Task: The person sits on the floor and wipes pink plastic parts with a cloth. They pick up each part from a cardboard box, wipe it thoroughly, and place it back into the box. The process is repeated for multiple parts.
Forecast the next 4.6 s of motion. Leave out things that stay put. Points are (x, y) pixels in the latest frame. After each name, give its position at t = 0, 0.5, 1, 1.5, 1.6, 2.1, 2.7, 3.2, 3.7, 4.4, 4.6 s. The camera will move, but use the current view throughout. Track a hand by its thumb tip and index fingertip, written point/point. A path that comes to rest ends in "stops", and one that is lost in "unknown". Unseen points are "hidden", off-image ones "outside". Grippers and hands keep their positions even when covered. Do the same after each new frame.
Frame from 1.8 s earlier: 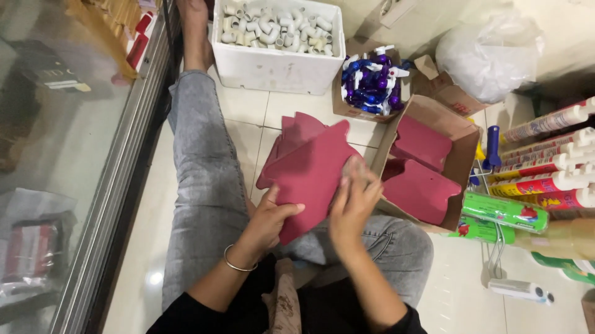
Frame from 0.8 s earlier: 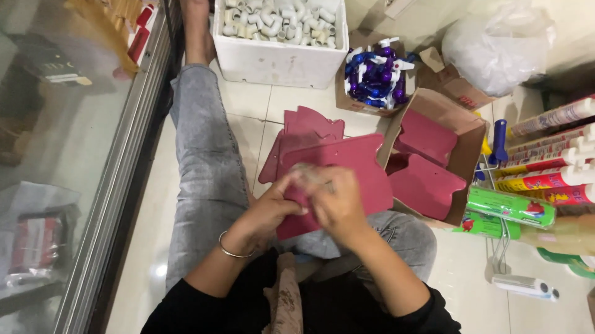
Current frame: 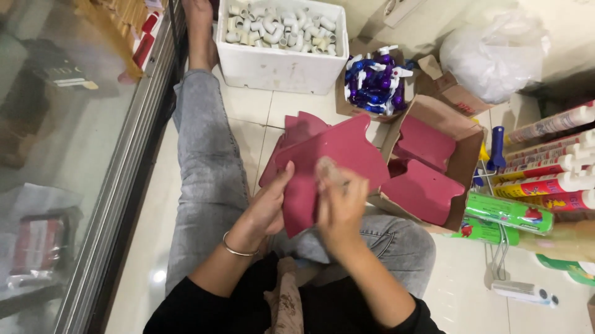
pink plastic scraper plate: (327, 172) (315, 166) (315, 164) (322, 187) (316, 189) (347, 161) (328, 181) (345, 178) (343, 170) (331, 147) (326, 142)
small beige cloth: (329, 172) (360, 168) (387, 184) (344, 212) (325, 224) (324, 168) (373, 141) (352, 151) (309, 171) (317, 196) (356, 188)
left hand: (294, 160)/(317, 158) (276, 157)/(290, 152) (261, 162)/(271, 156) (276, 140)/(295, 173) (288, 153)/(296, 164) (309, 161)/(320, 156) (284, 182)/(303, 188) (303, 180)/(319, 187) (285, 152)/(321, 156) (289, 143)/(305, 133) (285, 139)/(304, 131)
right hand: (322, 186)/(317, 181) (322, 177)/(322, 172) (395, 165)/(393, 153) (339, 207)/(339, 200) (321, 234)/(315, 231) (337, 170)/(340, 148) (366, 148)/(368, 133) (346, 156)/(354, 144) (295, 176)/(286, 165) (309, 200)/(302, 192) (345, 193)/(345, 180)

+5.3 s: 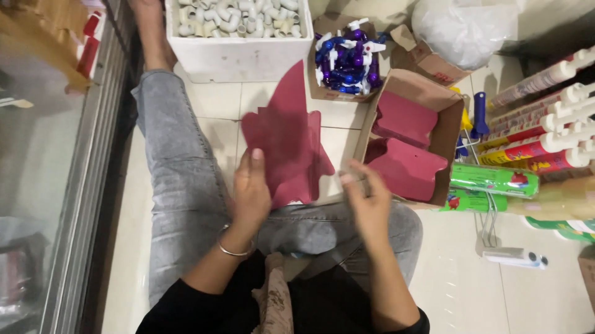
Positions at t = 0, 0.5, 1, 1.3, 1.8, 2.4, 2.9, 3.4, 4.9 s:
pink plastic scraper plate: (281, 139) (328, 147) (428, 120) (423, 114) (405, 120) stops
pink plastic scraper plate: (290, 172) (290, 172) (290, 172) (290, 172) (290, 172) (290, 172) (283, 168) (274, 167) (287, 195)
small beige cloth: (353, 180) (339, 198) (448, 180) (443, 144) (414, 141) (375, 137) (308, 190) (319, 185) (334, 173)
left hand: (256, 154)/(264, 142) (328, 177)/(338, 151) (299, 179)/(293, 150) (263, 176)/(256, 162) (264, 175)/(261, 164) (268, 184)/(252, 176) (271, 185)/(262, 187) (268, 174)/(228, 143) (275, 214)/(282, 196)
right hand: (342, 177)/(350, 161) (348, 183)/(341, 185) (463, 139)/(458, 145) (451, 121)/(451, 129) (405, 133)/(411, 136) (371, 126)/(365, 126) (305, 183)/(312, 181) (310, 179)/(310, 172) (339, 155)/(336, 142)

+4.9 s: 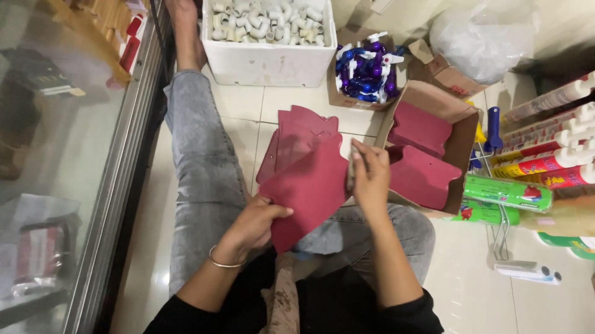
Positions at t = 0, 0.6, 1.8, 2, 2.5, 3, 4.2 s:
pink plastic scraper plate: (305, 192) (330, 185) (310, 159) (313, 154) (307, 161) (322, 171) (319, 187)
small beige cloth: (351, 173) (306, 162) (336, 171) (290, 215) (381, 192) (374, 214) (343, 152)
left hand: (292, 210)/(299, 193) (283, 187)/(289, 180) (265, 138)/(297, 140) (264, 140)/(291, 137) (259, 140)/(286, 143) (276, 162)/(289, 159) (300, 158)/(310, 165)
right hand: (356, 157)/(355, 144) (299, 177)/(299, 170) (332, 182)/(336, 171) (291, 228)/(282, 215) (400, 165)/(380, 158) (367, 193)/(373, 184) (335, 166)/(334, 149)

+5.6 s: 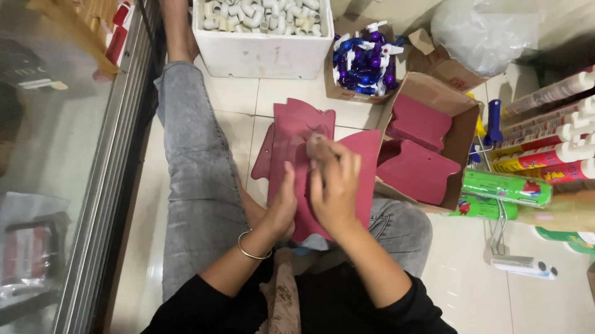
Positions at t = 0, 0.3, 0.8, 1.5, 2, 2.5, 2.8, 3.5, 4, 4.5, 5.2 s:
pink plastic scraper plate: (335, 187) (322, 164) (301, 153) (291, 147) (327, 164) (449, 129) (435, 120) (418, 123) stops
small beige cloth: (318, 148) (307, 179) (296, 198) (366, 180) (345, 204) (468, 180) (461, 154) (426, 149) (328, 190) (325, 195) (332, 170)
left hand: (294, 145)/(301, 147) (281, 150)/(309, 155) (252, 144)/(274, 142) (242, 138)/(267, 133) (338, 186)/(344, 162) (297, 176)/(292, 155) (277, 169)/(272, 156) (274, 170)/(269, 162) (279, 181)/(272, 178) (285, 181)/(276, 182) (290, 167)/(285, 164)
right hand: (314, 162)/(315, 147) (301, 192)/(298, 187) (293, 209)/(285, 200) (362, 175)/(361, 165) (350, 179)/(346, 193) (491, 164)/(480, 161) (463, 130)/(467, 139) (421, 152)/(423, 150) (323, 174)/(326, 173) (322, 180)/(326, 179) (329, 166)/(331, 152)

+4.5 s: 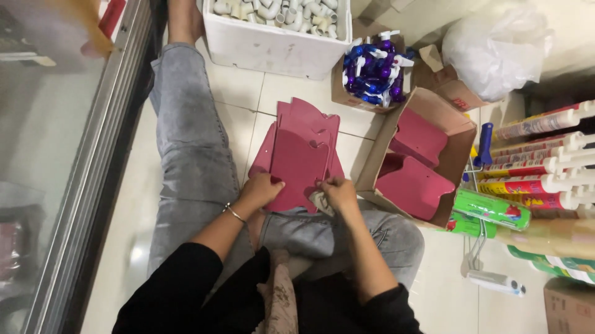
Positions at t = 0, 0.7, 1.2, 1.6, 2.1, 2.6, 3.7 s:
pink plastic scraper plate: (298, 170) (305, 180) (305, 195) (331, 193) (338, 200) (339, 202) (336, 179)
small beige cloth: (322, 200) (336, 179) (333, 188) (322, 173) (318, 177) (310, 181) (313, 184)
left hand: (284, 183)/(272, 182) (292, 170)/(286, 167) (294, 189)/(285, 200) (307, 202)/(302, 194) (307, 205)/(308, 199) (309, 212)/(321, 194) (288, 157)/(318, 157)
right hand: (320, 184)/(323, 184) (334, 174)/(337, 160) (327, 175)/(334, 169) (310, 188)/(308, 169) (311, 192)/(305, 181) (303, 194)/(292, 183) (319, 200)/(305, 189)

